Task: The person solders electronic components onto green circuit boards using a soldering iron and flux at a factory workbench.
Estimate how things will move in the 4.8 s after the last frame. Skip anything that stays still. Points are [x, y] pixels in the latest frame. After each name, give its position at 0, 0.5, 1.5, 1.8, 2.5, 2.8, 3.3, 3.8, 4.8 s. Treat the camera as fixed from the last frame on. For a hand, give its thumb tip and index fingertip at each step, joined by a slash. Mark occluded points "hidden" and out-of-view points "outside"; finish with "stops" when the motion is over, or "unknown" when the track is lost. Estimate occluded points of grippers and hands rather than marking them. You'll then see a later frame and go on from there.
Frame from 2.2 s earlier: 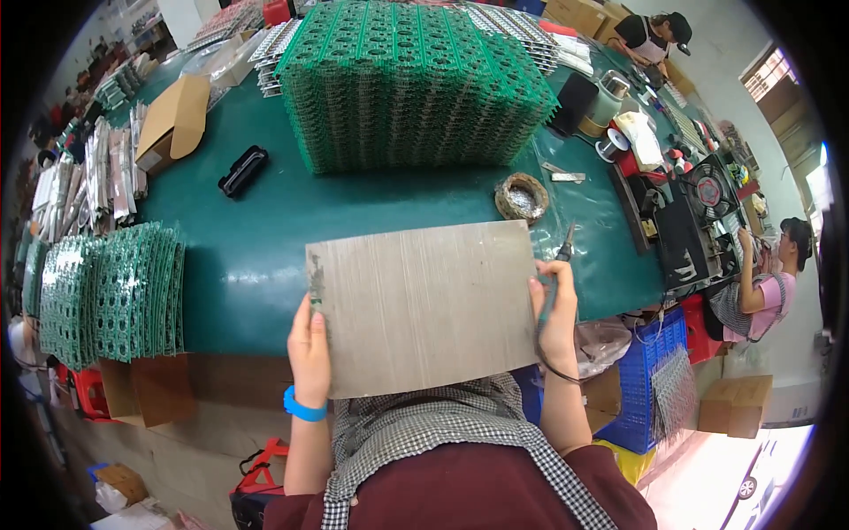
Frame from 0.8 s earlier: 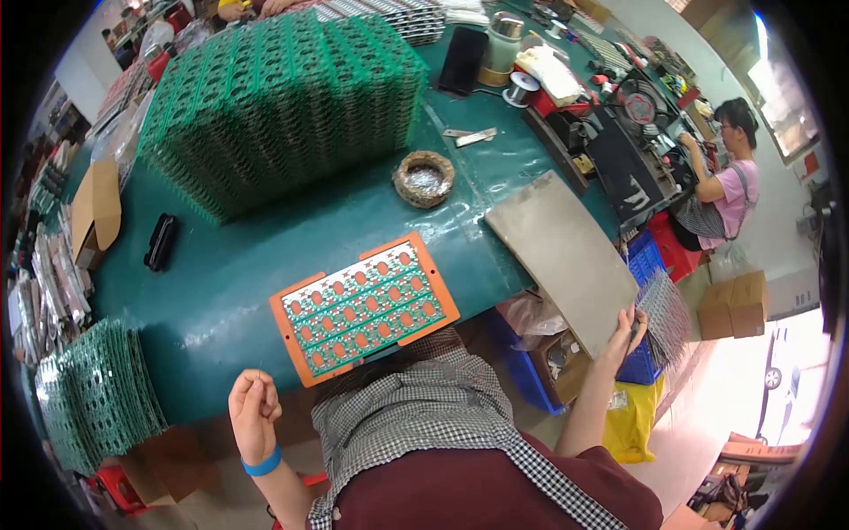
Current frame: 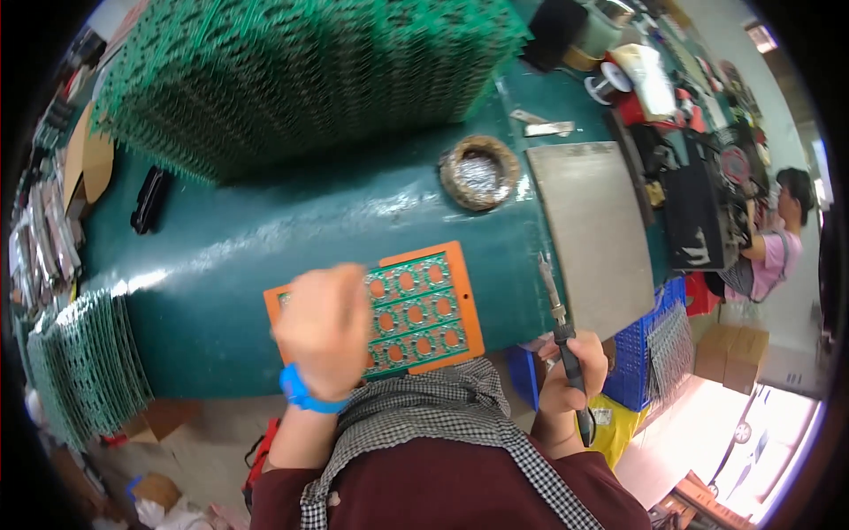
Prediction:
soldering iron: [566, 347] [523, 328] [525, 332] [524, 354] [531, 371] [527, 384] [524, 393] [517, 392] [509, 339]
thin solder wire: hidden [433, 276] [436, 283] [442, 304] [449, 321] [452, 332] [441, 342] [444, 347] [425, 285]
left hand: [344, 284]/[343, 276] [412, 294]/[420, 277] [416, 306]/[425, 283] [419, 329]/[427, 305] [425, 337]/[438, 321] [433, 352]/[444, 335] [421, 359]/[428, 346] [423, 367]/[430, 349] [406, 303]/[411, 291]
right hand: [578, 402]/[571, 335] [510, 325]/[515, 311] [516, 328]/[517, 314] [517, 345]/[515, 334] [526, 362]/[520, 352] [519, 372]/[514, 362] [517, 382]/[511, 372] [508, 380]/[501, 369] [503, 327]/[498, 317]

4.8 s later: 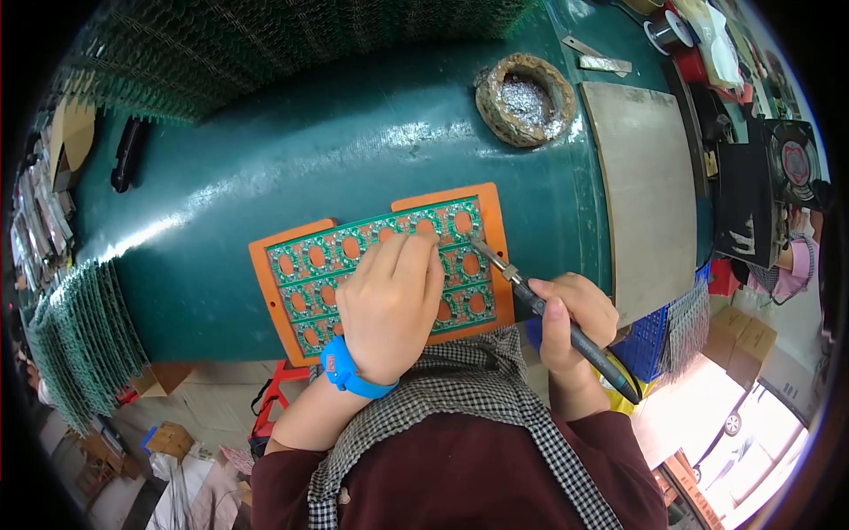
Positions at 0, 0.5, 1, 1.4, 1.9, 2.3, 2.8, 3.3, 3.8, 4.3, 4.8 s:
soldering iron: [549, 314] [546, 308] [521, 310] [524, 344] [524, 343] [537, 367] [529, 371] [517, 381] [520, 364] [508, 349] [500, 314]
thin solder wire: [450, 235] [457, 232] [435, 227] [440, 264] [439, 288] [446, 299] [448, 301] [428, 315] [421, 292] [425, 281] [414, 240]
left hand: [425, 256]/[432, 241] [425, 248]/[434, 234] [421, 246]/[427, 239] [431, 280]/[427, 276] [422, 301]/[425, 295] [426, 316]/[431, 306] [432, 319]/[439, 307] [413, 326]/[415, 317] [398, 303]/[400, 295] [404, 291]/[407, 281] [397, 257]/[400, 245]
right hand: [544, 297]/[538, 284] [536, 286]/[531, 273] [514, 289]/[508, 278] [518, 326]/[510, 313] [516, 324]/[511, 311] [532, 352]/[530, 337] [522, 357]/[516, 342] [513, 367]/[505, 354] [518, 351]/[512, 337] [505, 336]/[499, 322] [495, 299]/[490, 285]

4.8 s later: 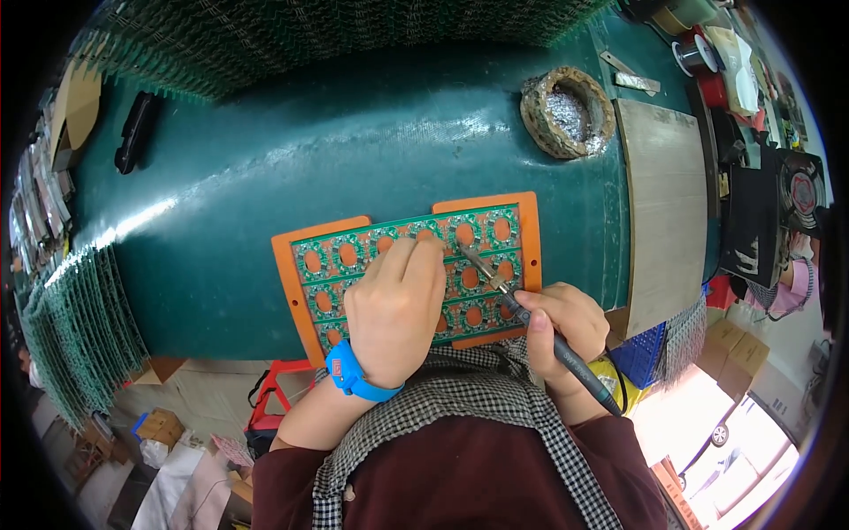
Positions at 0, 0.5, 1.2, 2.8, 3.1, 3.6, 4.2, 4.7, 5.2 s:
soldering iron: [533, 322] [518, 322] [518, 358] [506, 395] [506, 395] [521, 388] [506, 367] [509, 352] [505, 364]
thin solder wire: [448, 242] [431, 234] [437, 272] [427, 326] [431, 326] [444, 310] [419, 287] [407, 273] [418, 293]
left hand: [429, 258]/[434, 247] [413, 256]/[418, 243] [423, 289]/[427, 280] [410, 337]/[414, 328] [413, 338]/[417, 328] [423, 326]/[428, 312] [404, 301]/[401, 291] [386, 287]/[391, 281] [402, 306]/[400, 301]
right hand: [529, 306]/[525, 293] [513, 303]/[509, 289] [513, 341]/[507, 330] [502, 381]/[496, 369] [504, 383]/[497, 370] [520, 376]/[515, 362] [502, 350]/[495, 337] [512, 344]/[505, 331] [505, 356]/[498, 343]

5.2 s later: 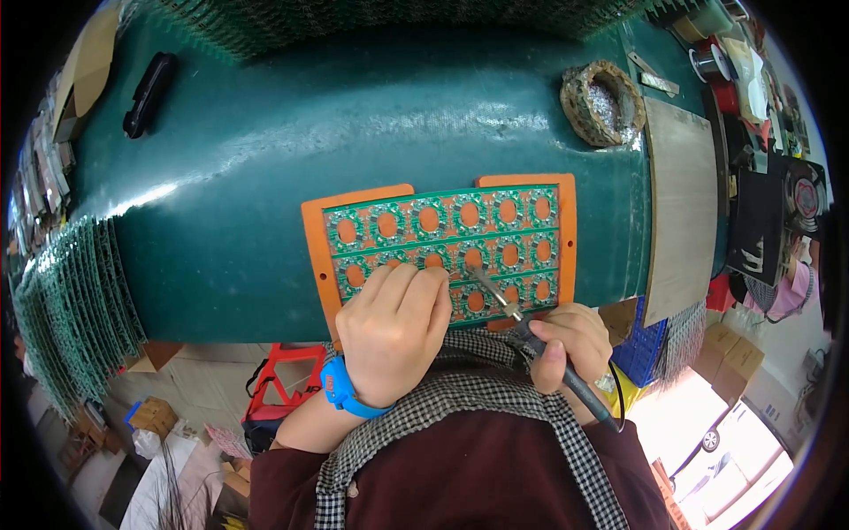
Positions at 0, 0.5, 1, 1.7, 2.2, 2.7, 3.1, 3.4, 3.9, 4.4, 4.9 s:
soldering iron: [541, 346] [556, 338] [542, 308] [524, 310] [533, 352] [523, 349] [529, 377] [525, 381] [518, 388] [506, 386] [513, 353]
thin solder wire: [455, 272] [446, 262] [452, 225] [438, 218] [439, 258] [442, 261] [440, 295] [445, 297] [423, 309] [431, 311] [420, 275]
left hand: [435, 285]/[437, 279] [422, 278]/[428, 272] [430, 240]/[438, 226] [418, 236]/[422, 224] [419, 277]/[422, 261] [412, 280]/[421, 267] [414, 311]/[422, 299] [418, 315]/[431, 301] [409, 324]/[411, 311] [410, 327]/[414, 313] [401, 289]/[404, 282]
right hand: [541, 337]/[534, 324] [555, 329]/[548, 315] [538, 291]/[533, 280] [514, 290]/[511, 274] [528, 333]/[522, 319] [521, 335]/[516, 320] [528, 362]/[523, 351] [520, 365]/[514, 353] [519, 381]/[515, 368] [503, 372]/[497, 361] [512, 342]/[506, 327]

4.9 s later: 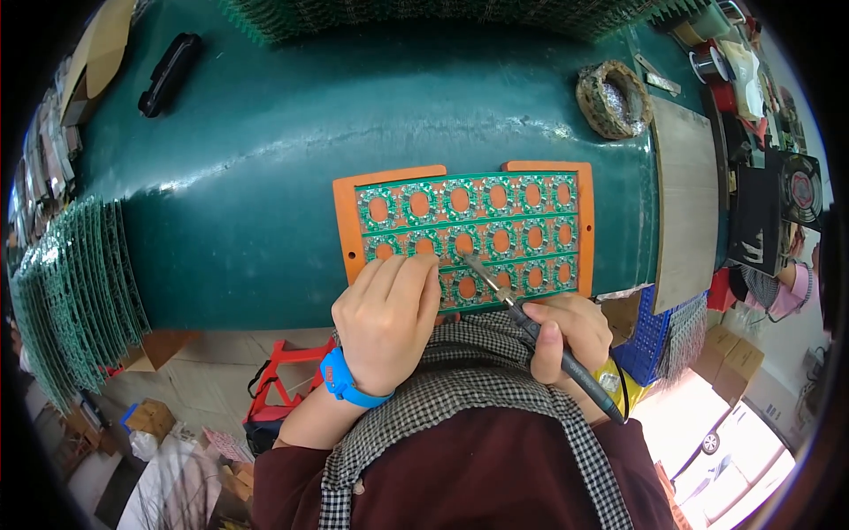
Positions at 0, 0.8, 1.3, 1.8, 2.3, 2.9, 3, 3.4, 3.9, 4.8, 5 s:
soldering iron: [540, 333] [547, 317] [537, 292] [522, 289] [523, 301] [525, 331] [522, 332] [523, 349] [513, 367] [501, 376] [499, 378]
thin solder wire: [447, 257] [440, 239] [446, 212] [427, 206] [424, 223] [432, 250] [433, 250] [435, 268] [434, 284] [418, 297] [421, 298]
left hand: [427, 272]/[432, 263] [419, 256]/[422, 242] [429, 229]/[429, 217] [410, 227]/[413, 212] [410, 240]/[409, 226] [413, 274]/[416, 255] [414, 274]/[418, 255] [408, 285]/[415, 275] [418, 300]/[421, 291] [400, 308]/[400, 302] [403, 307]/[404, 301]
right hand: [539, 322]/[533, 307] [550, 304]/[541, 289] [533, 277]/[527, 263] [520, 276]/[514, 260] [519, 291]/[513, 271] [524, 317]/[515, 302] [518, 317]/[510, 303] [520, 336]/[513, 322] [509, 352]/[502, 340] [500, 363]/[492, 350] [495, 362]/[488, 350]

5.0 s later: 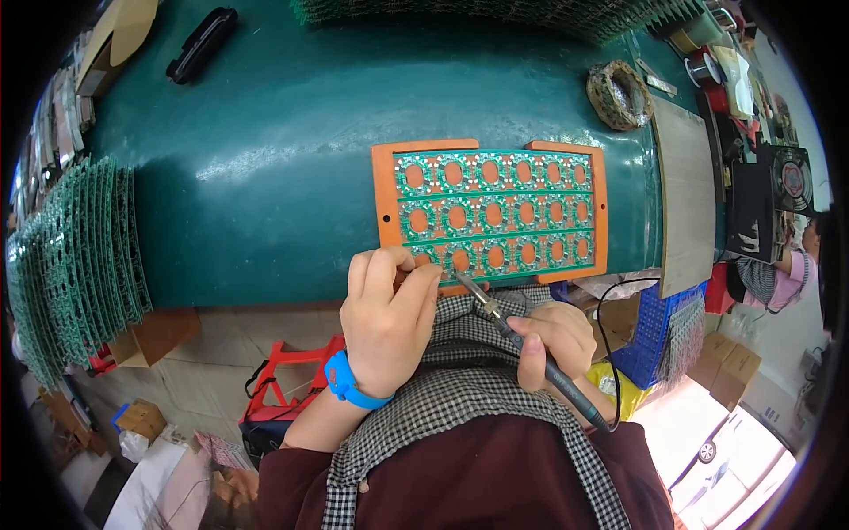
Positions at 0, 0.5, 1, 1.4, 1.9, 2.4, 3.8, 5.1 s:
soldering iron: [528, 348] [532, 311] [532, 304] [536, 262] [536, 258] [518, 261] [556, 267] [565, 319]
thin solder wire: [448, 270] [439, 235] [444, 230] [434, 188] [413, 184] [422, 183] [441, 237] [464, 247]
left hand: [429, 281]/[432, 272] [423, 253]/[421, 242] [422, 247]/[424, 233] [418, 205]/[418, 192] [403, 199]/[406, 186] [406, 200]/[411, 184] [428, 245]/[425, 238] [441, 274]/[450, 250]
right hand: [524, 332]/[516, 319] [534, 300]/[526, 283] [528, 289]/[522, 274] [529, 247]/[523, 232] [529, 244]/[525, 225] [516, 245]/[509, 231] [542, 262]/[549, 242] [565, 311]/[561, 296]

